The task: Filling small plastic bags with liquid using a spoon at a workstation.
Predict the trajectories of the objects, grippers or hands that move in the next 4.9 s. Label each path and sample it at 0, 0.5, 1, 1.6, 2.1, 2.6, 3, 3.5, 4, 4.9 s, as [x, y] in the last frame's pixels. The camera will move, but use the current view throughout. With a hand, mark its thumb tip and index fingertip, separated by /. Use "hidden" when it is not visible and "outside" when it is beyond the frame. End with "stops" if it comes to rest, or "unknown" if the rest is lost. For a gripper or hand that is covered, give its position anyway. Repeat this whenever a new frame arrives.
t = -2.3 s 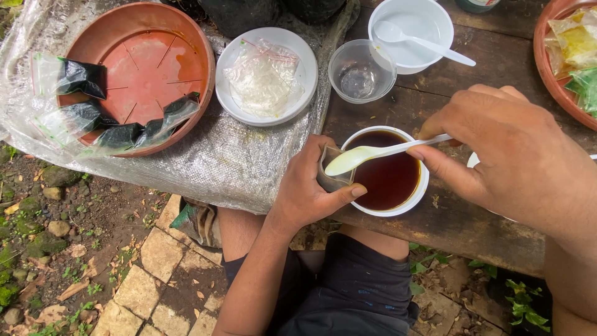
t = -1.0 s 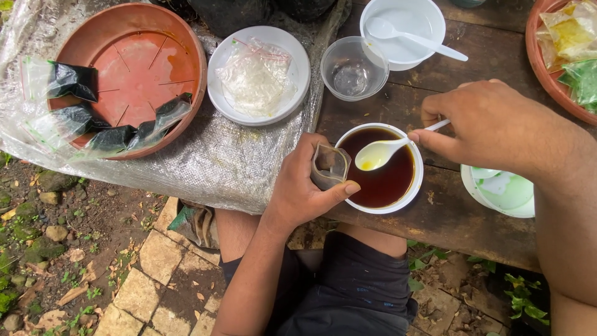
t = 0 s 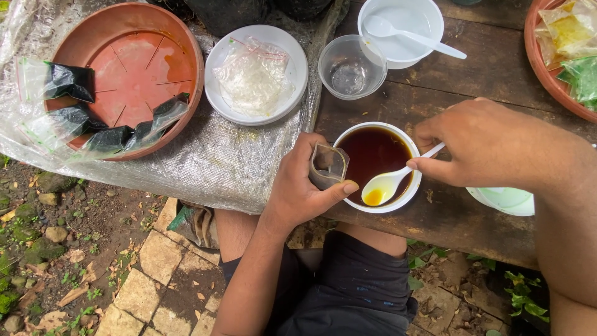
white plastic spoon: [399, 175] [392, 143] [391, 163] [400, 164] [393, 150] [397, 174] [402, 175] [405, 143] [396, 124] [384, 142]
right hand: [414, 165]/[426, 159] [408, 136]/[438, 140] [403, 154]/[421, 148] [416, 159]/[439, 152] [406, 142]/[435, 145] [410, 161]/[427, 159] [413, 166]/[437, 164] [424, 136]/[458, 139] [420, 116]/[441, 120] [409, 143]/[443, 134]

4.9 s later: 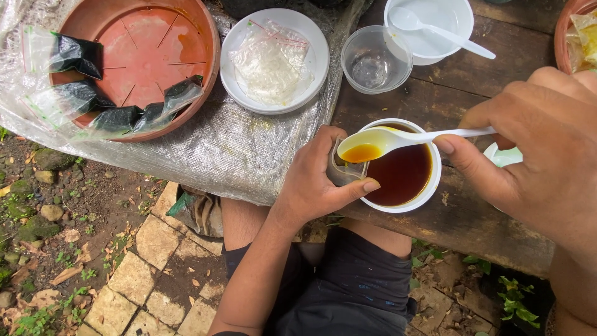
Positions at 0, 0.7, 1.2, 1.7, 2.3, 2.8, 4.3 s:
white plastic spoon: [407, 139] [408, 147] [409, 145] [440, 131] [429, 156] [420, 151] [411, 173]
right hand: [434, 142]/[470, 134] [436, 157]/[501, 165] [427, 150]/[464, 131] [465, 134]/[495, 133] [444, 154]/[485, 156] [433, 155]/[474, 151] [422, 173]/[435, 163]

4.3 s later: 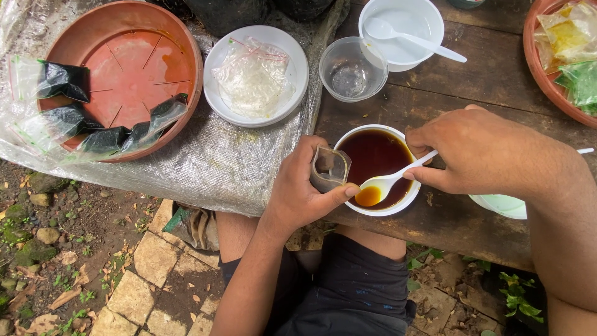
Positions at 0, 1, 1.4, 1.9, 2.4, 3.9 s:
white plastic spoon: [395, 177] [407, 162] [406, 132] [383, 142] [381, 150] [404, 161]
right hand: [405, 177]/[418, 166] [422, 163]/[464, 156] [428, 138]/[457, 133] [410, 148]/[438, 132] [407, 154]/[441, 140] [416, 159]/[440, 161]

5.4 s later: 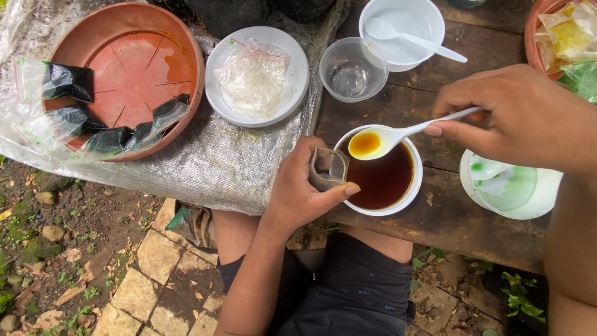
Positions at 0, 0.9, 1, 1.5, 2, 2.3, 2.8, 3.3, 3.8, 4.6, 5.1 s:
white plastic spoon: [407, 132] [376, 145] [375, 148] [387, 142] [418, 137] [413, 149] [401, 131] [392, 152] [393, 173] [410, 159] [412, 149]
right hand: [431, 136]/[443, 135] [407, 151]/[425, 137] [408, 152]/[423, 139] [420, 147]/[434, 136] [449, 131]/[457, 128] [437, 146]/[450, 148] [428, 131]/[440, 133] [414, 147]/[428, 152] [410, 164]/[413, 168] [435, 153]/[449, 160] [437, 144]/[444, 146]

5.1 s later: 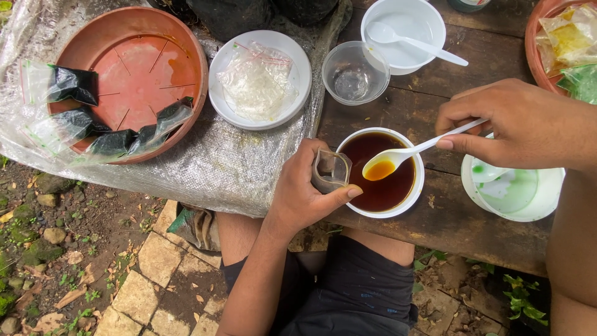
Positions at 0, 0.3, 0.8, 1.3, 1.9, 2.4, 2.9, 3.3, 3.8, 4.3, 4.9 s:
white plastic spoon: [414, 151] [415, 151] [412, 133] [381, 146] [374, 159] [419, 130] [417, 171] [409, 166] [403, 153] [409, 138] [404, 138]
right hand: [440, 147]/[446, 148] [441, 146]/[449, 148] [444, 132]/[447, 134] [421, 151]/[423, 137] [418, 162]/[419, 146] [450, 127]/[453, 124] [438, 160]/[445, 166] [430, 158]/[436, 164] [427, 148]/[429, 153] [439, 135]/[438, 136] [438, 133]/[436, 135]

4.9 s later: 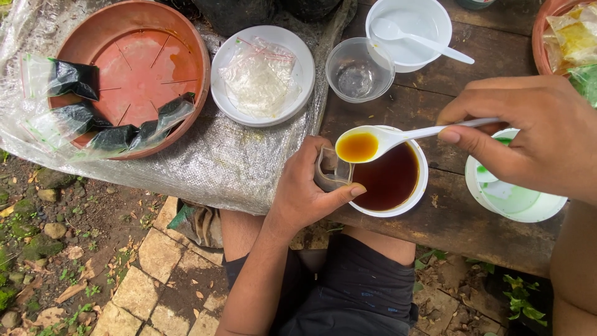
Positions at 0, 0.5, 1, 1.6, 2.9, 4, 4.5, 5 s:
white plastic spoon: [407, 135] [388, 146] [383, 154] [420, 122] [413, 157] [412, 165] [420, 146] [411, 129]
right hand: [441, 131]/[439, 133] [429, 150]/[427, 139] [428, 157]/[424, 145] [452, 117]/[452, 120] [439, 149]/[444, 156] [434, 156]/[442, 162] [450, 142]/[449, 144] [444, 125]/[447, 127]

